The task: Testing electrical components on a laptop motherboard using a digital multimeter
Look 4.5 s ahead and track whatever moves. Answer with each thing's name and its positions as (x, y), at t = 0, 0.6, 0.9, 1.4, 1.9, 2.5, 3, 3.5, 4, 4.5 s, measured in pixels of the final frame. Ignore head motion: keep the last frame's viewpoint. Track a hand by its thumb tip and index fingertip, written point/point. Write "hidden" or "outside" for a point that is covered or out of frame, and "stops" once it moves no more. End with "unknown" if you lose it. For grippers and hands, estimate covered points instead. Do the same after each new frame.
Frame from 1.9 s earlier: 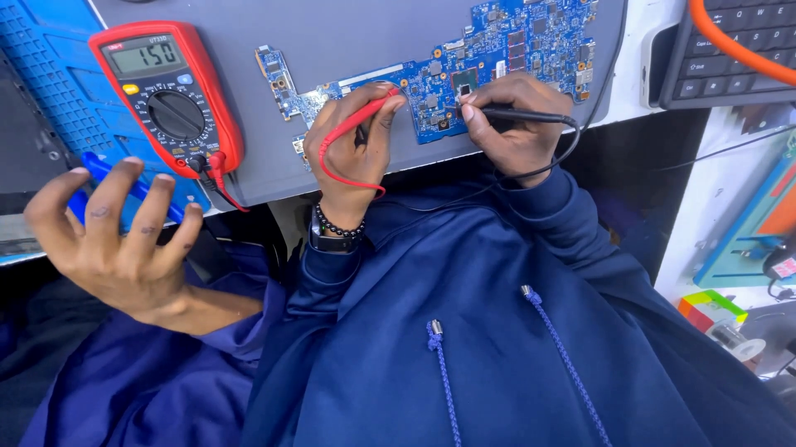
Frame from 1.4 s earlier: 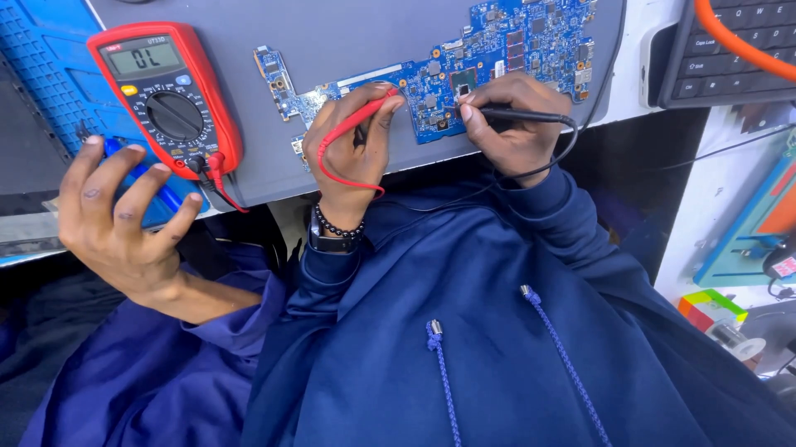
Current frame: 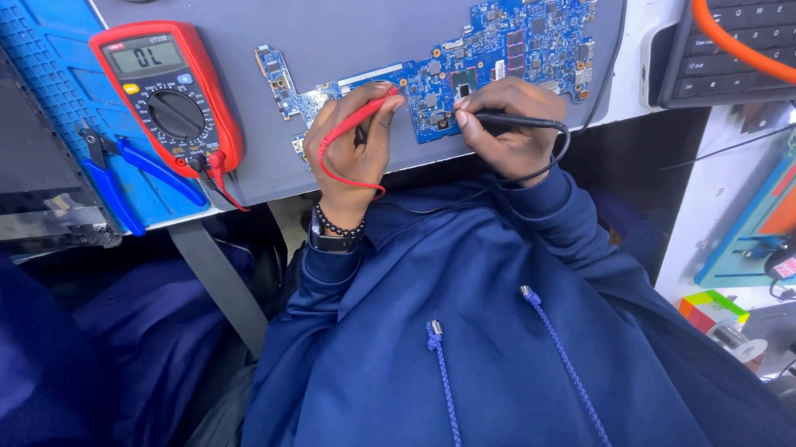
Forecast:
red multimeter probe: (362, 113) (363, 113) (363, 113) (364, 113) (365, 114) (372, 112) (367, 98) (356, 69) (373, 100) (371, 119)
black multimeter probe: (509, 119) (510, 121) (510, 121) (508, 121) (511, 122) (513, 114) (513, 103) (506, 77) (513, 112) (508, 127)
left hand: (396, 100)/(387, 93) (398, 100)/(388, 92) (397, 99)/(388, 92) (399, 100)/(388, 92) (400, 100)/(391, 93) (399, 108)/(391, 99) (397, 99)/(391, 89) (385, 77)/(384, 57) (401, 99)/(395, 89) (407, 106)/(395, 97)
right hand: (458, 107)/(466, 107) (458, 107)/(466, 109) (456, 108)/(466, 108) (457, 108)/(466, 109) (460, 107)/(469, 108) (457, 107)/(466, 101) (457, 94)/(465, 93) (450, 75)/(461, 68) (459, 101)/(466, 97) (457, 115)/(467, 114)

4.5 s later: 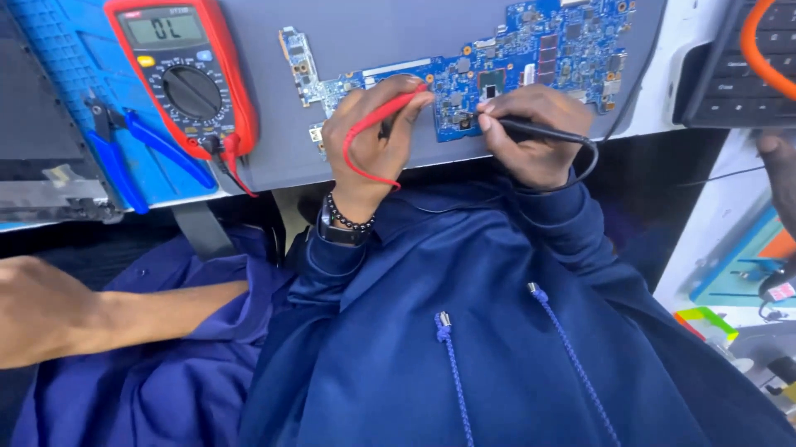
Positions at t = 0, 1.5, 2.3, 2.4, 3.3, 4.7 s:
red multimeter probe: (389, 108) (392, 105) (391, 106) (392, 105) (384, 86) (389, 80)
black multimeter probe: (532, 128) (528, 128) (527, 128) (529, 128) (514, 116) (388, 294)
right hand: (480, 111)/(490, 110) (479, 113)/(491, 111) (476, 113)/(489, 112) (477, 114)/(489, 112) (473, 111)/(484, 94) (388, 314)/(355, 303)

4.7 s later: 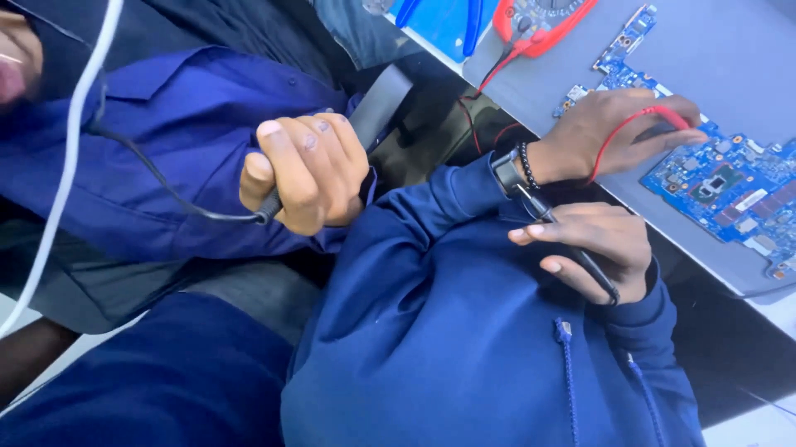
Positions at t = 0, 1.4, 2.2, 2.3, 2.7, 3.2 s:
red multimeter probe: (673, 118) (665, 122) (661, 119) (666, 117) (667, 113) (658, 147)
black multimeter probe: (570, 245) (591, 225) (736, 238) (764, 230) outside (781, 260)
left hand: (698, 142)/(690, 131) (704, 123)/(689, 110) (686, 139)/(678, 123) (689, 141)/(679, 124) (687, 135)/(681, 119) (688, 161)/(694, 152)
right hand: (546, 259)/(532, 230) (568, 278)/(577, 195) (717, 242)/(738, 196) (744, 232)/(778, 180) outside (771, 250)/(776, 225)

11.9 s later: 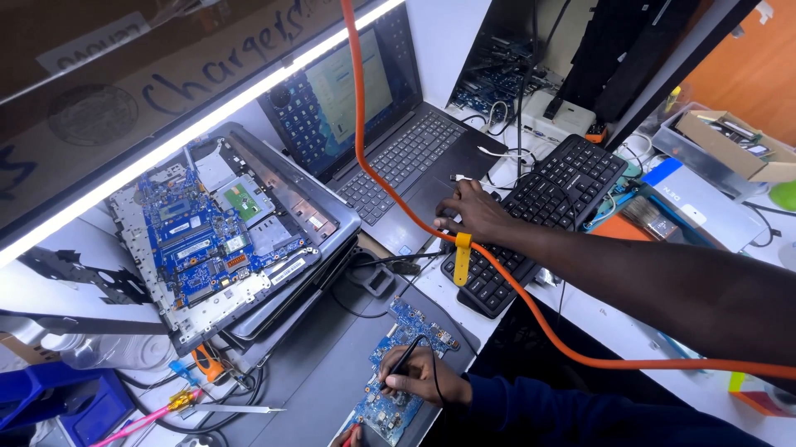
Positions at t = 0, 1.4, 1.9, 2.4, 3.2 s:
black multimeter probe: (400, 360) (402, 357) (410, 369) (409, 369) (427, 359)
right hand: (385, 379)/(381, 380) (388, 381)/(380, 362) (397, 388)/(399, 381) (410, 383)/(391, 370) (406, 365)/(413, 353)

